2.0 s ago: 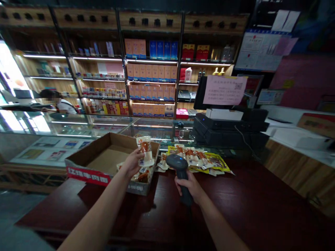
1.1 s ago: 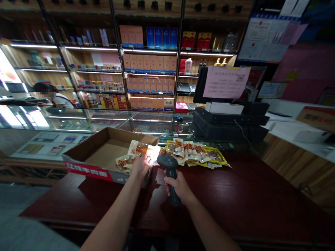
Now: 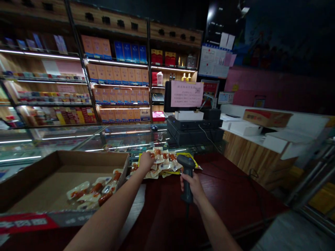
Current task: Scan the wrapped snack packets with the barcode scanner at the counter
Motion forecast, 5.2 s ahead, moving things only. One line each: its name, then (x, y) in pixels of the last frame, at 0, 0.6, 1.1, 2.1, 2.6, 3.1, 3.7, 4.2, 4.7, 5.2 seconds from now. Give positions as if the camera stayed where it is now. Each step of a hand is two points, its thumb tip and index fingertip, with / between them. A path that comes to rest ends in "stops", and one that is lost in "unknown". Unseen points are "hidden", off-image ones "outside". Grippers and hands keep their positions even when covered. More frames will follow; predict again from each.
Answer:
black handheld barcode scanner: (187, 173) (153, 183) (145, 189) (140, 184) (168, 176) (197, 175) (172, 177) (139, 187) (143, 188) (134, 188)
wrapped orange snack packet: hidden hidden hidden (116, 168) (136, 153) (158, 152) (154, 154) stops
wrapped orange snack packet: hidden hidden hidden hidden hidden hidden hidden (109, 179) (111, 172) (92, 175)
left hand: (154, 159)/(152, 157) (106, 177)/(99, 176) unknown
right hand: (180, 173)/(181, 170) (147, 185)/(149, 181) (137, 193)/(139, 188) (131, 191)/(134, 186) (161, 177)/(163, 174) (191, 175)/(191, 172) (165, 178)/(166, 175) (131, 193)/(134, 187) (135, 192)/(138, 187) (126, 194)/(129, 188)

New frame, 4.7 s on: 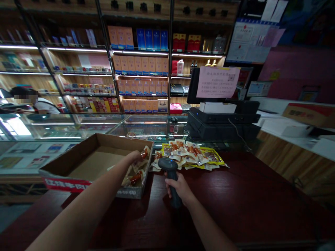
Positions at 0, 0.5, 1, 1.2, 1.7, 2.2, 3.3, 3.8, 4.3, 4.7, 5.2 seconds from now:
black handheld barcode scanner: (171, 176) (164, 175) (161, 174) (161, 175) (185, 169) (221, 169) (173, 175) (173, 176) (165, 178) (161, 178) (159, 180)
wrapped orange snack packet: (142, 157) (128, 157) (129, 158) (129, 158) (152, 145) (184, 141) (178, 144) stops
wrapped orange snack packet: hidden hidden hidden hidden hidden hidden (136, 177) (134, 160) (133, 160) (128, 155) hidden
left hand: (148, 152)/(143, 151) (135, 156)/(134, 152) (137, 157)/(137, 153) (137, 157)/(136, 152) (155, 147)/(156, 144) (184, 146)/(181, 145) (133, 183)/(135, 174) (138, 165)/(135, 160) (131, 158)/(134, 154) (125, 155)/(126, 149) unknown
right hand: (164, 178)/(165, 174) (158, 179)/(158, 174) (154, 178)/(155, 174) (154, 179)/(156, 175) (178, 171)/(179, 167) (215, 168)/(213, 165) (166, 179)/(167, 174) (166, 179)/(167, 175) (159, 182)/(159, 177) (153, 183)/(155, 178) (152, 184)/(153, 179)

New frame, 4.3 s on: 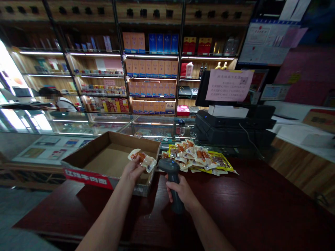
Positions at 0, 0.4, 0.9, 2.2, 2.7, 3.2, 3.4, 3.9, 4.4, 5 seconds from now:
black handheld barcode scanner: (173, 178) (168, 178) (167, 180) (235, 176) (202, 174) (174, 179) (175, 180) (171, 178) (170, 176) (203, 174)
wrapped orange snack packet: (141, 159) (137, 154) hidden (195, 146) (192, 147) (192, 147) (192, 147) (192, 147) (192, 147) hidden
wrapped orange snack packet: hidden hidden hidden (142, 169) (142, 169) (145, 166) (145, 153) (138, 153) (155, 149) (174, 145)
left hand: (140, 157)/(142, 153) (134, 153)/(136, 148) unknown
right hand: (166, 182)/(167, 177) (161, 183)/(162, 177) (160, 184)/(161, 179) (228, 173)/(225, 172) (196, 174)/(195, 171) (167, 182)/(169, 177) (167, 182)/(169, 178) (163, 180)/(165, 176) (162, 178)/(164, 175) (196, 175)/(196, 172)

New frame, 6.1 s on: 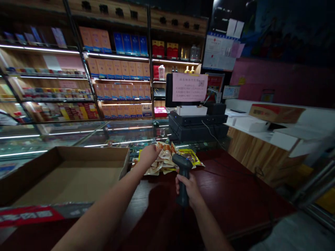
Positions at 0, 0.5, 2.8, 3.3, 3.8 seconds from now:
black handheld barcode scanner: (183, 174) (140, 187) (148, 199) (152, 194) (151, 192)
shallow cardboard box with red label: (64, 183) (64, 183) hidden (7, 223) (1, 224)
right hand: (176, 174)/(177, 171) (131, 192)/(134, 186) (142, 203)/(140, 199) (149, 194)/(146, 192) (146, 195)/(145, 193)

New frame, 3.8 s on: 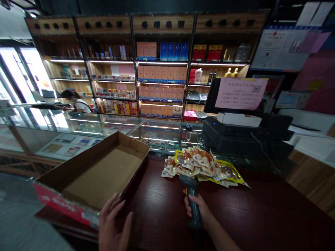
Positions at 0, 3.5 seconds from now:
black handheld barcode scanner: (192, 195) (156, 169)
shallow cardboard box with red label: (96, 178) (116, 159)
left hand: (122, 215)/(119, 204) (115, 180)/(115, 180)
right hand: (189, 195)/(184, 193) (149, 171)/(154, 169)

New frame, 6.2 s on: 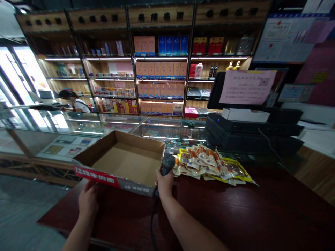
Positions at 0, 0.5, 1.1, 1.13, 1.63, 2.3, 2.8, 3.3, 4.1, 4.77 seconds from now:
black handheld barcode scanner: (165, 171) (198, 180) (208, 193) (207, 194) (206, 197) (198, 211) (200, 208) (187, 190) (206, 193) (208, 198)
wrapped orange snack packet: (174, 166) (174, 166) (176, 166) (175, 166) (177, 175) (175, 181) (176, 184) (167, 179) (153, 173) (153, 173)
wrapped orange snack packet: hidden hidden hidden hidden hidden hidden hidden (175, 179) (173, 166) (174, 164)
right hand: (159, 169)/(163, 169) (193, 178)/(190, 175) (208, 192)/(200, 188) (207, 192)/(199, 189) (205, 202)/(196, 196) (191, 213)/(192, 209) (191, 208)/(191, 201) (180, 191)/(182, 187) (204, 192)/(197, 186) (208, 200)/(197, 191)

